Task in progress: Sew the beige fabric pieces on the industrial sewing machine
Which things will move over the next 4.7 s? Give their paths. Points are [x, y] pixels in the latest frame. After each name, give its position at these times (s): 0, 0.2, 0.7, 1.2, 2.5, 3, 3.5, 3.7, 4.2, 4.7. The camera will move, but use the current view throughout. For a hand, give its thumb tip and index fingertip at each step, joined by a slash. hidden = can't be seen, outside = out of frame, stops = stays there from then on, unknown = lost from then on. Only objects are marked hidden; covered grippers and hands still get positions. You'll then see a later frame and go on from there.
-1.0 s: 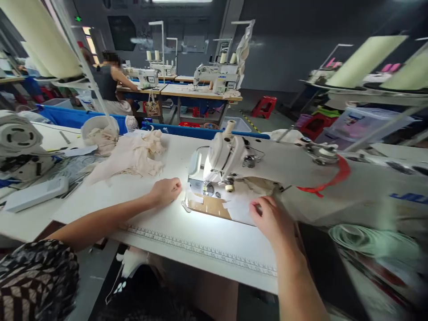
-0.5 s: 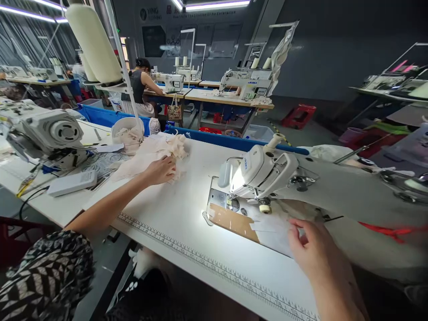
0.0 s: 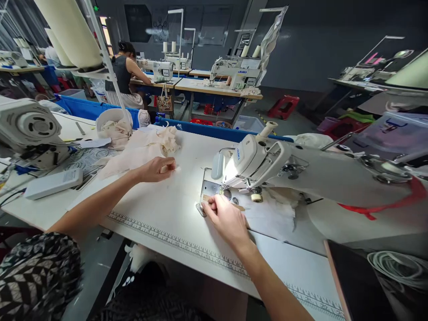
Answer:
sheer white fabric panel: [253, 217] [255, 218] [260, 218] [261, 220] [263, 221] [261, 215] [262, 214] [260, 213] stops
beige fabric piece: [157, 177] [167, 183] [187, 200] [189, 203] [194, 209] [192, 208] [194, 207] [194, 206] [194, 205] [194, 201]
left hand: [174, 171]/[170, 173] [188, 183]/[184, 184] [211, 199]/[207, 200] [209, 198]/[209, 200] [212, 209]/[214, 210] [213, 209]/[211, 207] [216, 207]/[212, 206] [215, 207]/[211, 205] [217, 206]/[211, 205] [214, 195]/[214, 195]
right hand: [207, 203]/[210, 209] [214, 199]/[215, 206] [217, 212]/[213, 208] [219, 212]/[213, 205] [219, 211]/[215, 210] [235, 205]/[227, 199] [235, 206]/[228, 202] [237, 196]/[233, 202] [241, 194]/[238, 207] [241, 199]/[236, 201]

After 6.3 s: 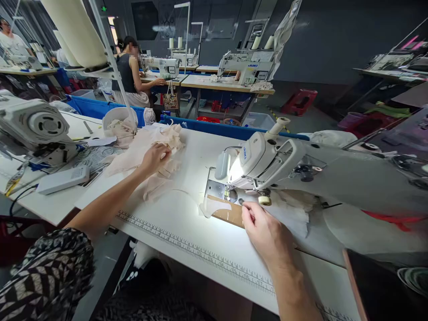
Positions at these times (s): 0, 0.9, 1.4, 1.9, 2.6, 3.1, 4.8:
sheer white fabric panel: [194, 194] [195, 206] [193, 206] [194, 206] [194, 203] [195, 201] [196, 196]
beige fabric piece: [156, 185] [156, 185] [156, 185] [156, 185] [156, 185] [156, 185] [169, 192]
beige fabric piece: [150, 157] [188, 202] [188, 204] [188, 205] [192, 214] [195, 208] [185, 191]
left hand: [168, 151]/[168, 155] [212, 197]/[209, 200] [213, 197]/[211, 199] [212, 197]/[210, 199] [213, 214]/[213, 214] [220, 208]/[217, 208] [198, 181]/[197, 177]
right hand: [244, 208]/[240, 207] [223, 220]/[210, 207] [236, 213]/[223, 204] [228, 214]/[218, 202] [228, 214]/[217, 203] [251, 210]/[238, 200] [208, 216]/[203, 201]

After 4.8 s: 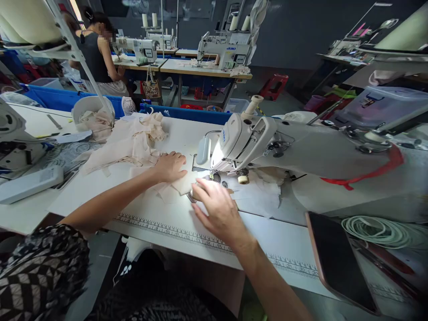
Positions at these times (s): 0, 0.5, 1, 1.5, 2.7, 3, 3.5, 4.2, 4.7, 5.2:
sheer white fabric panel: [183, 184] [148, 265] [160, 249] hidden hidden hidden hidden hidden hidden hidden
beige fabric piece: [155, 183] [112, 201] [105, 232] hidden hidden hidden hidden hidden hidden hidden
beige fabric piece: [171, 180] [129, 239] [135, 246] hidden hidden hidden hidden hidden hidden hidden
sheer white fabric panel: hidden hidden hidden hidden [229, 194] [235, 194] [236, 195] [242, 199] [247, 198] [248, 199]
beige fabric piece: hidden hidden hidden hidden hidden hidden [127, 152] [136, 161] [175, 190] [177, 190]
left hand: [184, 169]/[182, 165] [127, 226]/[120, 228] [136, 238]/[125, 242] [143, 287]/[148, 286] [216, 188]/[209, 191] [186, 177]/[185, 176] [149, 155]/[149, 157] [158, 155]/[156, 159] [204, 188]/[200, 189] [202, 187]/[200, 188]
right hand: [194, 201]/[189, 187] [169, 272]/[160, 273] unknown

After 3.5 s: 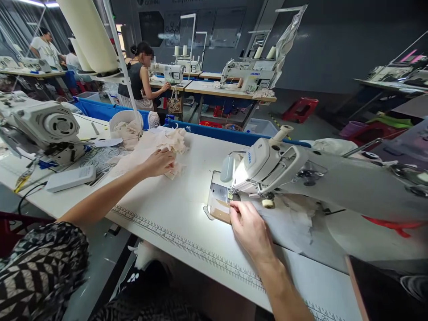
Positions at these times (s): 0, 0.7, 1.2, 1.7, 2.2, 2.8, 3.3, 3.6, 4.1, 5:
sheer white fabric panel: [257, 220] [265, 225] [270, 225] [272, 226] [272, 227] [272, 225] [274, 222] [273, 220] [271, 219] [233, 207]
beige fabric piece: [150, 160] [161, 170] [198, 203] [201, 203] [202, 204] [203, 211] [205, 208] [205, 207] [205, 205] [197, 200]
left hand: [170, 166]/[170, 167] [179, 168]/[177, 170] [222, 207]/[218, 207] [220, 205]/[217, 206] [220, 203]/[218, 204] [220, 215]/[222, 212] [223, 211]/[220, 207] [223, 211]/[220, 208] [223, 208]/[219, 206] [211, 194]/[207, 198]
right hand: [234, 207]/[228, 207] [236, 219]/[228, 213] [226, 221]/[222, 215] [235, 221]/[228, 216] [229, 219]/[223, 210] [238, 215]/[232, 206] [245, 216]/[235, 210] [251, 203]/[245, 209] [253, 198]/[250, 214] [231, 212]/[225, 210]

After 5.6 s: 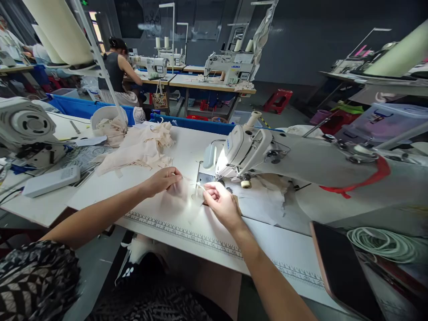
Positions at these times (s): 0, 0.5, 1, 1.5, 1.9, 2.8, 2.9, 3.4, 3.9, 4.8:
sheer white fabric panel: [194, 192] [185, 189] [185, 191] [194, 193] [191, 197] [189, 196] [189, 196] [188, 193] stops
beige fabric piece: [173, 189] [153, 175] stops
beige fabric piece: hidden [136, 158] [127, 150] [153, 185] [187, 198] [185, 197] [185, 197] [188, 202] [187, 201] [189, 198]
left hand: [185, 179]/[180, 183] [159, 161]/[156, 160] [131, 121]/[123, 125] [173, 178]/[169, 183] [208, 192]/[206, 193] [205, 190]/[203, 190] [205, 189]/[204, 190] [208, 197]/[206, 200] [209, 200]/[205, 200] [212, 199]/[207, 197]
right hand: [205, 192]/[205, 192] [215, 193]/[213, 195] [234, 199]/[227, 198] [220, 211]/[206, 202] [217, 211]/[205, 199] [226, 205]/[212, 195] [224, 205]/[212, 195] [220, 205]/[210, 196] [233, 200]/[222, 191] [234, 182]/[233, 195]

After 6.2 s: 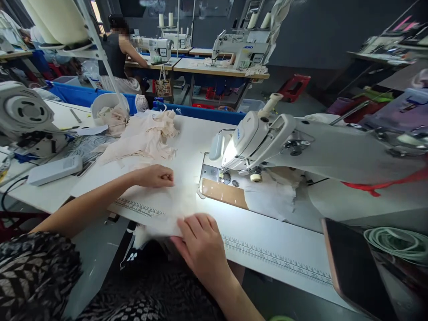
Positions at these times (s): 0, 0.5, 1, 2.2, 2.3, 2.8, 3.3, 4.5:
sheer white fabric panel: [171, 214] [178, 257] hidden hidden hidden hidden hidden hidden
beige fabric piece: [134, 174] [93, 219] hidden hidden hidden hidden hidden hidden
beige fabric piece: [152, 201] [138, 237] [140, 239] hidden hidden hidden hidden hidden
sheer white fabric panel: hidden hidden hidden [256, 198] [248, 193] [258, 194] [262, 195] [266, 199]
beige fabric piece: hidden hidden hidden hidden hidden hidden [138, 148] [188, 185]
left hand: [172, 185]/[166, 186] [131, 237]/[124, 239] [146, 260]/[152, 252] [229, 190]/[221, 193] [210, 182]/[204, 186] [188, 171]/[189, 167] [162, 157]/[161, 158] [211, 182]/[210, 184]
right hand: [173, 235]/[174, 222] [195, 248]/[190, 247] [191, 270]/[185, 268] [280, 189]/[273, 184] [278, 185]/[270, 180] [271, 188]/[267, 183] [282, 189]/[276, 179] [219, 195]/[215, 188]

